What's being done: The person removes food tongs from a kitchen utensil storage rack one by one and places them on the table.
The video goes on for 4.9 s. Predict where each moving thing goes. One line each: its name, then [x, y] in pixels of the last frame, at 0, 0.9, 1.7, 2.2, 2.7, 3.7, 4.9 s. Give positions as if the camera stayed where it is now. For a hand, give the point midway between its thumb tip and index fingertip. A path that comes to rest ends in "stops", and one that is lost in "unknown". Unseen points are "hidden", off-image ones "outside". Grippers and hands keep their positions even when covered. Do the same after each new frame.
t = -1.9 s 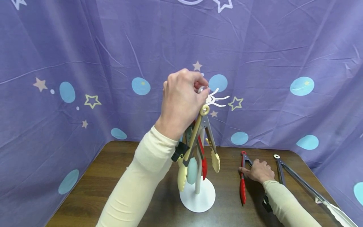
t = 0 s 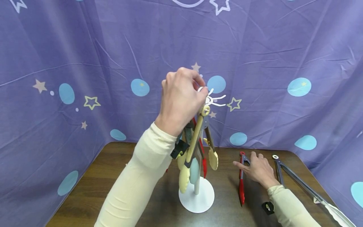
yellow silicone-tipped tongs: [200, 143] [200, 143] [200, 143] [200, 143] [200, 143] [200, 143] [215, 143]
left hand: [201, 87] [201, 91] stops
right hand: [239, 158] [234, 157] [233, 157] [232, 157] [232, 150] [217, 130] [208, 133]

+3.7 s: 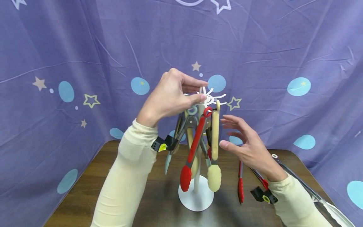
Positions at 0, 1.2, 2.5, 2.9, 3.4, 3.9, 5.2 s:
yellow silicone-tipped tongs: [215, 142] [217, 142] [228, 141] [233, 142] [238, 144] [239, 146] [232, 154]
right hand: [217, 129] [208, 132] [220, 130] [226, 130] [232, 133] [232, 133] [226, 140]

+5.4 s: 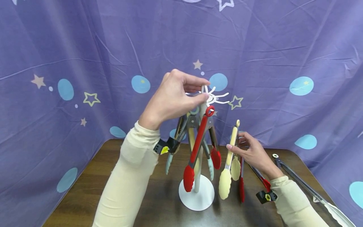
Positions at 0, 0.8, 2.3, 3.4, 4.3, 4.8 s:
yellow silicone-tipped tongs: [233, 156] [228, 166] [218, 168] [216, 172] stops
right hand: [226, 142] [221, 152] [214, 154] [211, 161] [210, 163] [210, 164]

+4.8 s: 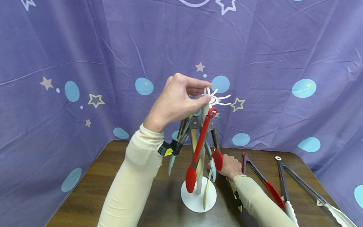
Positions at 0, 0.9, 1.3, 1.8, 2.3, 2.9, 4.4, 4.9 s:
left hand: [207, 92] [207, 92] [207, 92] [207, 92] [207, 92] [207, 92] [207, 90] [186, 88]
right hand: [212, 165] [210, 165] [211, 164] [211, 164] [211, 164] [212, 163] [221, 155] [223, 150]

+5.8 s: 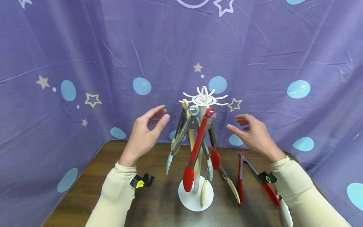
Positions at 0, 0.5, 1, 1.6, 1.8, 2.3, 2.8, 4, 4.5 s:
left hand: [163, 112] [157, 127] [156, 139] [158, 149] [159, 152] [160, 158] [159, 157] [156, 153] [156, 152]
right hand: [227, 123] [229, 106] [233, 90] [228, 75] [225, 73] [204, 83] [196, 91] stops

